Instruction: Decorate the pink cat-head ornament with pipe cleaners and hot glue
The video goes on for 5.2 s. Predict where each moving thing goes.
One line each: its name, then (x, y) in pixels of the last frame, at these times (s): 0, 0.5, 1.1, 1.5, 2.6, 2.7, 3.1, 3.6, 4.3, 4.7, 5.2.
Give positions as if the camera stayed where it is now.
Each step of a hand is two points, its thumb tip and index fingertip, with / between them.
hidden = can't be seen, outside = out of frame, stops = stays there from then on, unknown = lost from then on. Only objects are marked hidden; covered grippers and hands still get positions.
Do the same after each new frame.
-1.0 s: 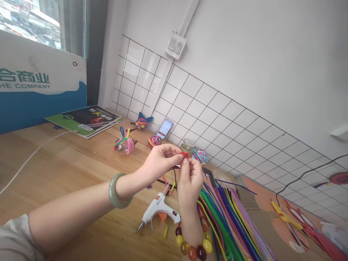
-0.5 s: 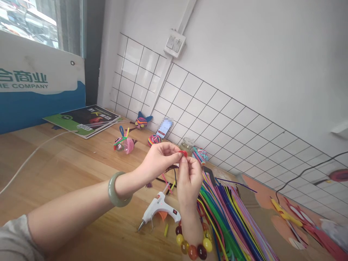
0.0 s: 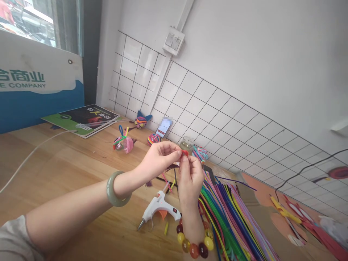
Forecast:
dark red tassel: hidden (169, 168) (169, 168) (169, 168) (167, 176) (166, 175) (165, 175) hidden hidden (167, 175) (153, 193)
left hand: (184, 153)/(182, 154) (183, 149)/(183, 155) (185, 151)/(183, 155) (186, 152)/(183, 155) (183, 149)/(180, 153) (182, 149)/(180, 153) (181, 150)/(180, 153) (180, 157)/(183, 157) (182, 160)/(187, 157) (184, 157)/(185, 158) (182, 155)/(183, 157)
right hand: (185, 156)/(181, 161) (185, 156)/(181, 161) (185, 156)/(181, 162) (186, 156)/(182, 161) (184, 155)/(179, 161) (185, 155)/(179, 161) (190, 154)/(187, 159) (188, 158)/(179, 165) (190, 155)/(186, 167) (187, 155)/(181, 164) (186, 155)/(181, 166)

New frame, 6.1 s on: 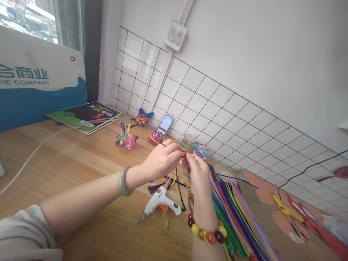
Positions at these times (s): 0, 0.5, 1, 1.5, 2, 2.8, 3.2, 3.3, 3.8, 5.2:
small red pipe-cleaner coil: (184, 154) (176, 142) (175, 144) (177, 149) (178, 153) (178, 153) (178, 154) (178, 154) (178, 154) (173, 145)
white hot glue gun: (160, 201) (159, 200) (189, 179) (200, 174) (194, 174) (194, 174) (194, 175) (194, 175) (194, 175) (202, 171)
left hand: (180, 156)/(184, 157) (178, 142)/(176, 144) (178, 143)/(175, 144) (178, 149)/(175, 149) (177, 153)/(176, 153) (177, 154)/(177, 155) (177, 154)/(176, 155) (177, 154)/(177, 155) (177, 154)/(177, 155) (172, 146)/(172, 146)
right hand: (187, 152)/(184, 162) (167, 199)/(177, 199) (188, 185)/(183, 184) (196, 182)/(191, 188) (188, 183)/(187, 181) (188, 183)/(187, 183) (188, 183)/(188, 180) (188, 183)/(188, 180) (188, 183)/(188, 181) (203, 176)/(192, 180)

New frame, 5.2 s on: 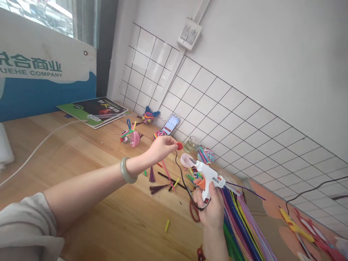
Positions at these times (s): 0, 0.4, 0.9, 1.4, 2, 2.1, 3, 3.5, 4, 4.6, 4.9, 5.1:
small red pipe-cleaner coil: (179, 146) (177, 136) (180, 139) (179, 139) (187, 151) (187, 152) (189, 154) stops
white hot glue gun: (208, 176) (163, 198) (154, 197) stops
dark red tassel: (157, 189) (157, 189) (157, 189) (164, 181) (166, 172) (169, 172) (177, 170) (178, 170) (176, 171) (174, 170) (173, 173) (176, 171)
left hand: (178, 147)/(178, 147) (176, 138)/(175, 138) (180, 140)/(179, 140) (180, 139)/(178, 140) (187, 151)/(184, 152) (188, 152)/(184, 153) (193, 155)/(186, 156) (190, 156)/(187, 155) (191, 157)/(187, 155) (192, 158)/(193, 156) stops
right hand: (210, 182)/(196, 184) (166, 197)/(168, 205) (168, 180)/(168, 187) (181, 168)/(181, 170) (189, 160)/(185, 159) (190, 160)/(186, 159) (190, 161)/(187, 163) (188, 163)/(189, 160) (188, 164)/(188, 158) (190, 164)/(191, 159) stops

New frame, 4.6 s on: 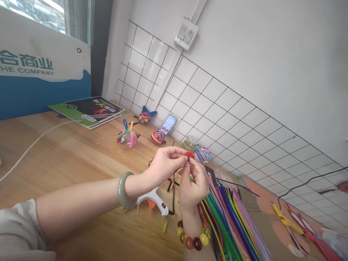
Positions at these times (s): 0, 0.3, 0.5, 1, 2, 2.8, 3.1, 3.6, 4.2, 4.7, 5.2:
dark red tassel: (175, 173) (174, 176) (175, 174) (177, 174) (175, 178) (175, 180) stops
right hand: (188, 164)/(189, 159) (188, 164)/(188, 159) (189, 163)/(188, 159) (191, 164)/(191, 159) (194, 161)/(193, 157) stops

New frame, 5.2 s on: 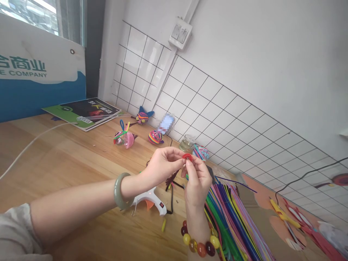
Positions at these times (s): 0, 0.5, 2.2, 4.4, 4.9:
dark red tassel: (170, 180) (171, 179) (171, 176) (175, 170) (173, 169)

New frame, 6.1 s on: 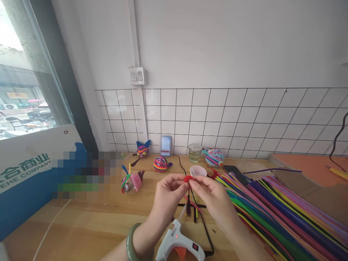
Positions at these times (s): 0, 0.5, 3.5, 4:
small red pipe-cleaner coil: (189, 178) (189, 180) (188, 187) (190, 180)
dark red tassel: (188, 207) (187, 207) (175, 216) (182, 204)
left hand: (194, 182)/(188, 180) (194, 184)/(189, 181) (190, 190)/(189, 186) (191, 183)/(189, 180)

